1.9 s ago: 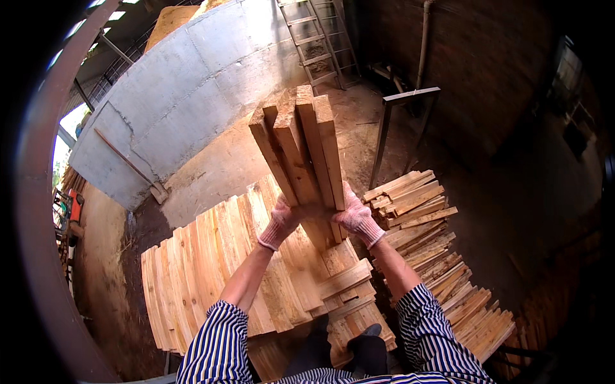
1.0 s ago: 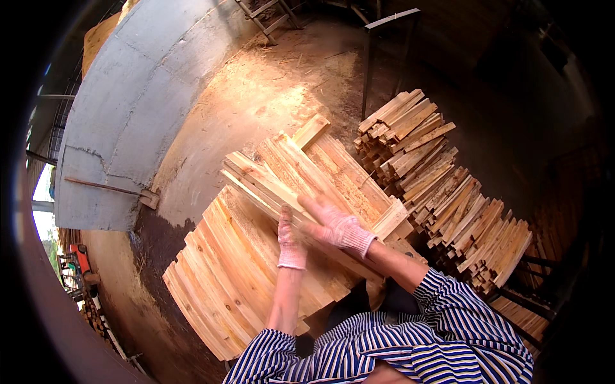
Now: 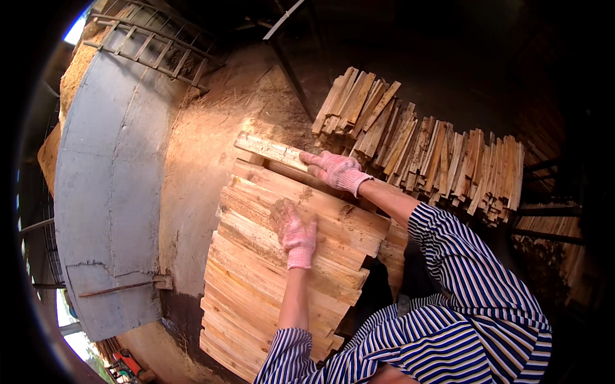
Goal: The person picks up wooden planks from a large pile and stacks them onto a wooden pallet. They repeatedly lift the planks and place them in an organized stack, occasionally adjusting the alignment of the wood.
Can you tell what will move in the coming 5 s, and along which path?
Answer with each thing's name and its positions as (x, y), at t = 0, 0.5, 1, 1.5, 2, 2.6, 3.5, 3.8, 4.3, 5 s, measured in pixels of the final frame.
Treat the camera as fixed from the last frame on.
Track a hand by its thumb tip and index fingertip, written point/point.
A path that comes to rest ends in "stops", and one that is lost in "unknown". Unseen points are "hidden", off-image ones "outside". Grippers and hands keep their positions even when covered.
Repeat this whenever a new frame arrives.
wide yellowish wooden planks: hidden (396, 146) (396, 146) (396, 146) (401, 152) (418, 160) (437, 157) (433, 126) (243, 194) (297, 253)
tan wooden planks: hidden hidden hidden (406, 151) (409, 154) (425, 164) (449, 154) (452, 106) (267, 104) (301, 233)
left hand: (312, 214)/(283, 199) (351, 218)/(325, 203) (401, 199)/(396, 202) (378, 167)/(377, 177) (397, 173)/(397, 178) (419, 164)/(420, 169) (455, 173)/(445, 164) (471, 156)/(438, 133) (359, 247)/(307, 208) (262, 274)/(266, 261)
right hand: (309, 177)/(303, 162) (324, 164)/(321, 150) (437, 208)/(438, 208) (431, 200)/(432, 197) (408, 170)/(414, 171) (421, 176)/(430, 172) (452, 177)/(453, 165) (461, 160)/(460, 133) (356, 243)/(331, 145) (313, 252)/(295, 224)

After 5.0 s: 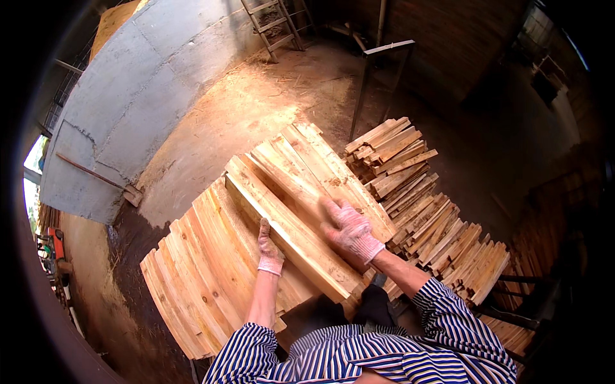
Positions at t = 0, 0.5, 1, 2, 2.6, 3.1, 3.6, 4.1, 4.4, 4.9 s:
wide yellowish wooden planks: (286, 230) (282, 232) (262, 259) (137, 214) (146, 230) (167, 248) (174, 247) (176, 245) (178, 232) (179, 236)
tan wooden planks: (306, 213) (305, 222) (276, 247) (160, 193) (184, 189) (260, 162) (262, 174) (259, 170) (251, 165) (259, 159)
left hand: (252, 226)/(260, 218) (259, 228)/(267, 219) (235, 252)/(246, 240) (167, 250)/(162, 228) (158, 260)/(149, 229) (173, 260)/(166, 238) (177, 260)/(168, 240) (176, 256)/(167, 237) (174, 256)/(162, 233) (384, 300)/(390, 285)
right hand: (315, 228)/(315, 198) (333, 195)/(329, 176) (277, 223)/(283, 198) (182, 264)/(176, 211) (193, 242)/(193, 198) (269, 175)/(253, 158) (261, 181)/(246, 171) (257, 176)/(245, 169) (246, 170)/(243, 163) (409, 239)/(424, 226)

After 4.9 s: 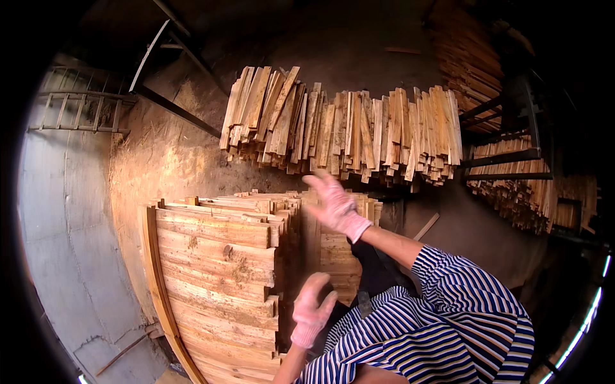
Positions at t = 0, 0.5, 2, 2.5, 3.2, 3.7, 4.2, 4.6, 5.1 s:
pair of narrow wooden slats: hidden hidden hidden (265, 134) (334, 146) (326, 138) (288, 136) (160, 217) (145, 316)
pair of pale wooden slats: hidden hidden (330, 149) (337, 161) (345, 146) (339, 136) (317, 125) (163, 197) (137, 310)
left hand: (333, 293)/(324, 277) (327, 179)/(313, 178) (329, 165)/(322, 164) (273, 144)/(264, 138) (345, 169)/(331, 163) (338, 135)/(337, 137) (311, 136)/(317, 129) (190, 245)/(173, 219) (196, 347)/(172, 328)
right hand: (308, 209)/(312, 179) (374, 209)/(381, 198) (332, 159)/(330, 158) (340, 170)/(338, 169) (338, 159)/(338, 153) (340, 154)/(345, 140) (353, 164)/(349, 138) (280, 262)/(232, 213) (204, 327)/(181, 312)

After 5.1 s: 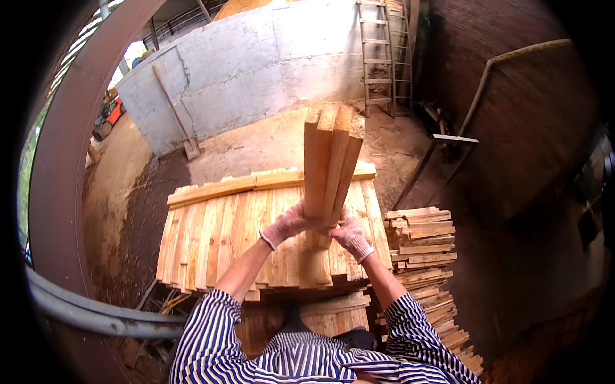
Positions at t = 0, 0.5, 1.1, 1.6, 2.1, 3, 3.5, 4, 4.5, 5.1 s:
pair of narrow wooden slats: (317, 173) (262, 167) (213, 270) (214, 271) (214, 269) stops
pair of pale wooden slats: (341, 173) (324, 164) (326, 263) (372, 231) (331, 333) (240, 325) (209, 299) (236, 301) (310, 257) (331, 260)
left hand: (327, 224)/(330, 202) (261, 206)/(262, 178) (207, 275)/(211, 258) (209, 275)/(215, 260) (209, 273)/(215, 256) (205, 256)/(213, 237) (179, 233)/(181, 237) (181, 236)/(181, 239) (200, 277)/(204, 256) (199, 277)/(202, 259)
right hand: (322, 228)/(329, 209) (321, 225)/(332, 188) (335, 267)/(325, 254) (352, 258)/(365, 239) (327, 328)/(328, 328) (234, 322)/(234, 322) (202, 297)/(201, 296) (218, 298)/(228, 296) (319, 286)/(324, 261) (337, 263)/(326, 251)

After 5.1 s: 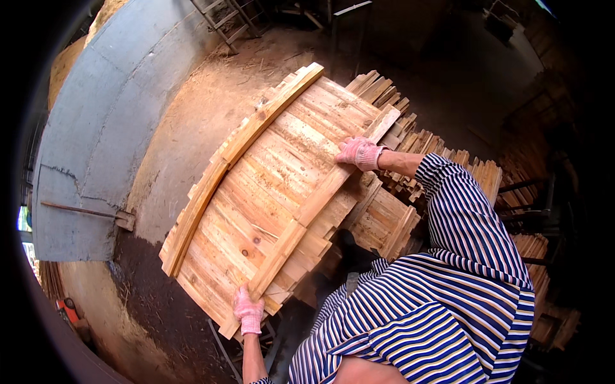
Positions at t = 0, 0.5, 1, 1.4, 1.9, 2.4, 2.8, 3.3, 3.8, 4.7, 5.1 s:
wide yellowish wooden planks: (195, 213) (195, 213) (194, 215) (200, 209) (199, 209) (221, 174) (221, 174) (221, 174) hidden hidden hidden
tan wooden planks: (272, 110) (272, 110) (264, 116) (269, 118) (270, 117) (267, 91) (267, 91) (267, 91) (267, 91) hidden hidden
left hand: (263, 300)/(246, 284) (250, 285)/(236, 268) (185, 256)/(173, 234) (187, 257)/(176, 239) (184, 255)/(172, 232) (226, 225)/(217, 203) (284, 188)/(275, 174) (252, 197)/(249, 183) (344, 204)/(341, 196) (371, 211)/(368, 213) (385, 191)/(382, 192)
right hand: (358, 162)/(339, 160) (332, 181)/(306, 157) (258, 120)/(248, 122) (259, 129)/(251, 128) (243, 129)/(245, 116) (334, 261)/(331, 244) (437, 208)/(444, 189) (552, 247)/(567, 225) (494, 220)/(502, 226) (535, 218)/(538, 221) unknown

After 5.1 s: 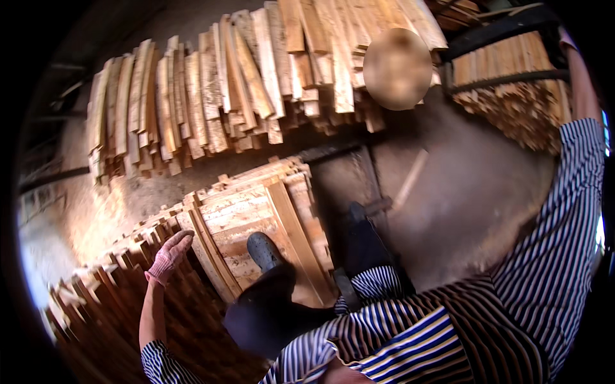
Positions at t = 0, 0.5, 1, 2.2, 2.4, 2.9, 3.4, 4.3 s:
short brown wooden slat: hidden hidden (341, 356) (339, 344) (334, 338) (334, 334) (330, 327) (336, 321)
thick brown wooden slat: (298, 240) (298, 240) (298, 240) (305, 255) (303, 254) (300, 247) (296, 258) (303, 261)
greyish wooden slat: (213, 252) (213, 252) (213, 252) (213, 252) (213, 252) (213, 252) (213, 252) (225, 268)
left hand: (189, 240)/(194, 236) (271, 263)/(279, 258) (339, 232)/(319, 229) (343, 320)/(325, 334) (342, 328)/(323, 333) (339, 327)/(325, 328) (337, 322)/(323, 320) (289, 354)/(274, 356)

